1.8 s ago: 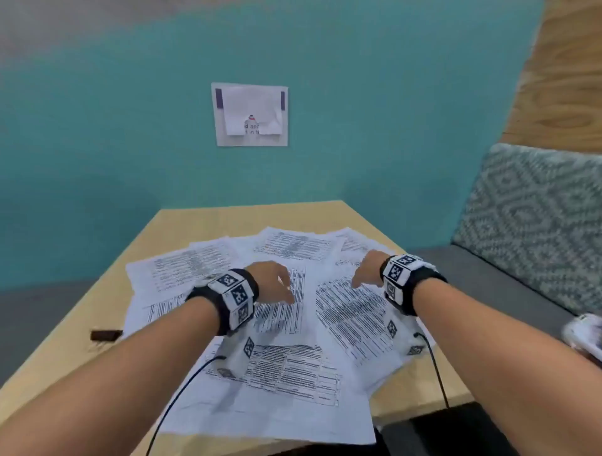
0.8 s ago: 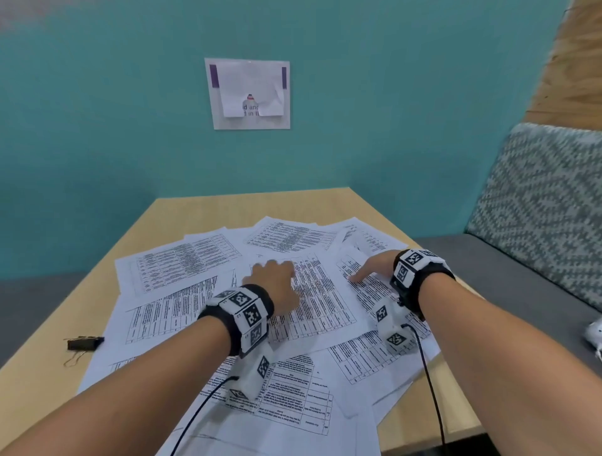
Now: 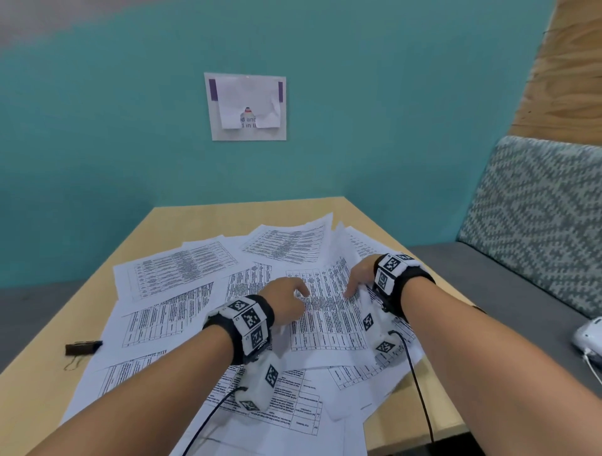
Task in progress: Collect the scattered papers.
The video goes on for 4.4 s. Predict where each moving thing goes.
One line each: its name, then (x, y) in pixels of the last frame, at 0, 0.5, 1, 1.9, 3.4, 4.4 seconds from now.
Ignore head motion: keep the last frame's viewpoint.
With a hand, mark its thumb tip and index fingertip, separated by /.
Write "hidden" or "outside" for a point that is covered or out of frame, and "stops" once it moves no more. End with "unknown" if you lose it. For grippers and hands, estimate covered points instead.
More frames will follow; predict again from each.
stack of printed papers: (327, 296) (322, 268) (319, 249) (313, 216) (272, 239) (283, 215)
left hand: (292, 309)/(309, 295) (267, 310)/(262, 284) (264, 305)/(262, 281) (266, 303)/(263, 281) (140, 264)/(144, 282) (226, 248)/(232, 234)
right hand: (346, 293)/(360, 285) (356, 273)/(366, 268) (353, 243)/(358, 249) (346, 197)/(346, 195) (311, 227)/(340, 232) (318, 223)/(321, 206)

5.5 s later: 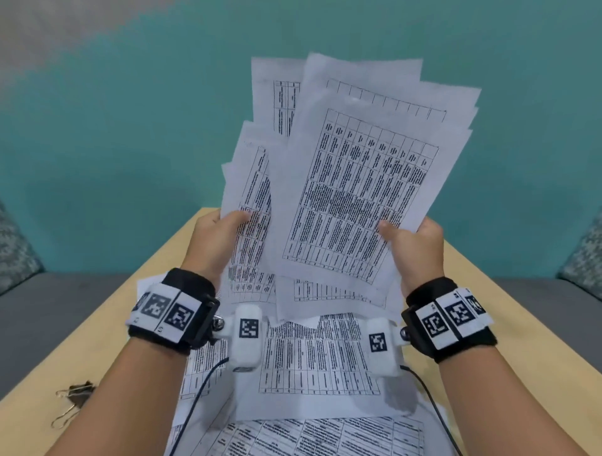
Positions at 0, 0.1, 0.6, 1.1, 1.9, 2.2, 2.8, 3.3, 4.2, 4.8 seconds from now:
stack of printed papers: (340, 193) (343, 194) (338, 191) (334, 192) (273, 154) (270, 161) (292, 198) (307, 176) (332, 176) (306, 201)
left hand: (250, 211)/(254, 214) (253, 223)/(258, 213) (254, 209)/(256, 203) (252, 211)/(254, 195) (249, 205)/(226, 191) (252, 198)/(218, 198) (268, 208)/(258, 206) (270, 213)/(271, 202) (260, 207)/(260, 190) (249, 216)/(242, 199)
right hand: (382, 218)/(393, 208) (382, 219)/(392, 210) (380, 218)/(388, 201) (373, 219)/(374, 207) (381, 206)/(387, 212) (328, 224)/(317, 223) (328, 246)/(320, 243) (362, 230)/(413, 229) (367, 203)/(378, 196) (352, 214)/(365, 198)

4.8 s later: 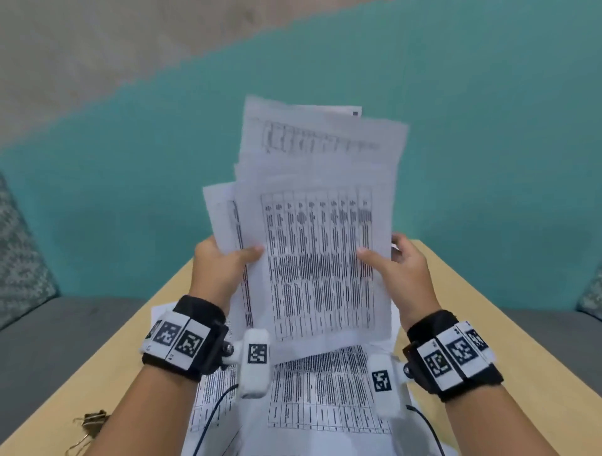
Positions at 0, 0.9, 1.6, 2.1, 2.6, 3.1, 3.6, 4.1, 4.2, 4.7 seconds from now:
stack of printed papers: (315, 235) (297, 212) (341, 235) (328, 281) (327, 229) (321, 255) (327, 253) (335, 266) stops
left hand: (262, 248)/(255, 233) (266, 235)/(271, 226) (222, 215)/(232, 200) (259, 296)/(259, 279) (281, 249)/(280, 246) (264, 258)/(270, 225) (280, 254)/(277, 229) (286, 261)/(282, 236) (287, 263)/(282, 237) (286, 263)/(284, 243)
right hand: (359, 248)/(371, 232) (344, 263)/(332, 260) (388, 262)/(397, 246) (377, 280)/(378, 271) (361, 264)/(367, 261) (347, 261)/(364, 248) (368, 252)/(368, 242) (396, 229)/(406, 192) (394, 228)/(402, 199) (398, 217)/(415, 177)

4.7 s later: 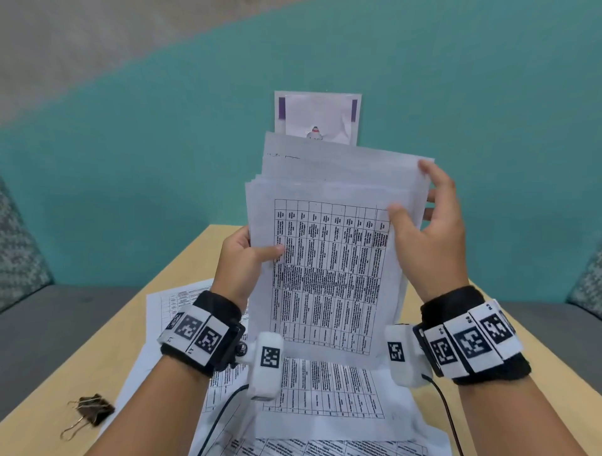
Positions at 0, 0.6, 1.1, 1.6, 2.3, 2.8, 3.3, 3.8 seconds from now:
left hand: (283, 250)/(280, 230) (279, 251)/(278, 230) (278, 251)/(277, 231) (276, 253)/(277, 230) (275, 252)/(277, 229) (277, 250)/(284, 235) (277, 253)/(280, 231) (282, 265)/(282, 241)
right hand: (397, 204)/(414, 164) (412, 195)/(414, 196) (417, 199)/(422, 188) (401, 222)/(397, 212) (401, 206)/(394, 201) (388, 229)/(390, 204) (373, 236)/(372, 214) (368, 272)/(362, 251)

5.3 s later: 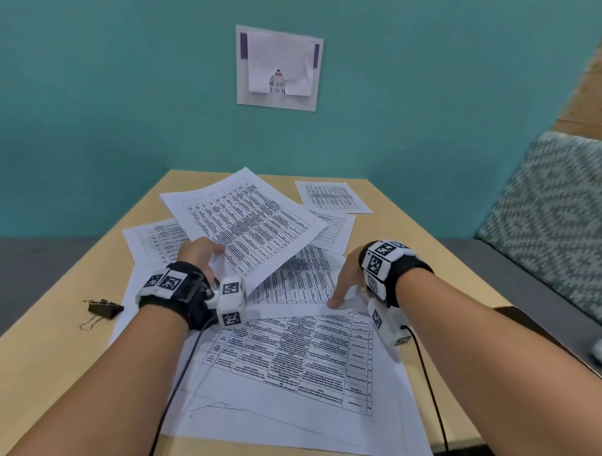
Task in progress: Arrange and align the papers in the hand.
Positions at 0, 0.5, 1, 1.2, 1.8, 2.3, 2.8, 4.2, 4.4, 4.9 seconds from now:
stack of printed papers: (245, 226) (242, 227) (240, 228) (238, 226) (244, 225) (262, 239) (281, 221) (282, 144) (258, 117) (310, 111)
second batch of printed sheets: (296, 324) (295, 320) (298, 320) (306, 316) (381, 205) (379, 135) hidden hidden hidden hidden
left hand: (226, 251)/(207, 247) (225, 249)/(202, 250) (225, 251)/(203, 254) (226, 247)/(207, 248) (226, 249)/(206, 246) (233, 234)/(219, 238) (246, 239)/(235, 230) (246, 175)/(232, 163) (241, 159)/(208, 161) (266, 144)/(271, 144)
right hand: (327, 293)/(351, 277) (333, 301)/(355, 291) (345, 313)/(355, 297) (353, 316)/(371, 305) (418, 200)/(428, 198) (388, 166)/(410, 166) (315, 226)/(319, 228) (338, 176)/(336, 174) (333, 153)/(305, 163) (329, 162)/(333, 174)

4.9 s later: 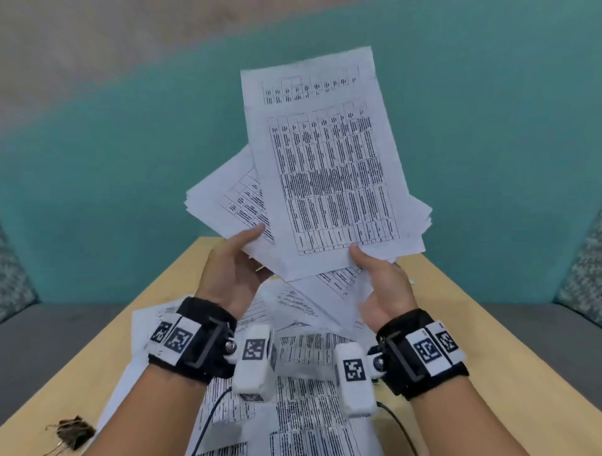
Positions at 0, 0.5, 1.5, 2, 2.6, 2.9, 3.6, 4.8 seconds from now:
stack of printed papers: (318, 188) (309, 226) (330, 229) (329, 244) (321, 256) (324, 261) (295, 218) (320, 253)
left hand: (265, 230)/(272, 229) (182, 199)/(196, 201) (253, 262)/(254, 253) (275, 281)/(272, 253) (255, 263)/(247, 248) (247, 271)/(235, 243) (279, 252)/(261, 241) (261, 263)/(259, 245)
right hand: (344, 242)/(353, 250) (379, 272)/(377, 261) (389, 257)/(404, 260) (382, 273)/(384, 268) (381, 282)/(379, 265) (380, 277)/(380, 266) (336, 264)/(346, 255) (359, 252)/(362, 229)

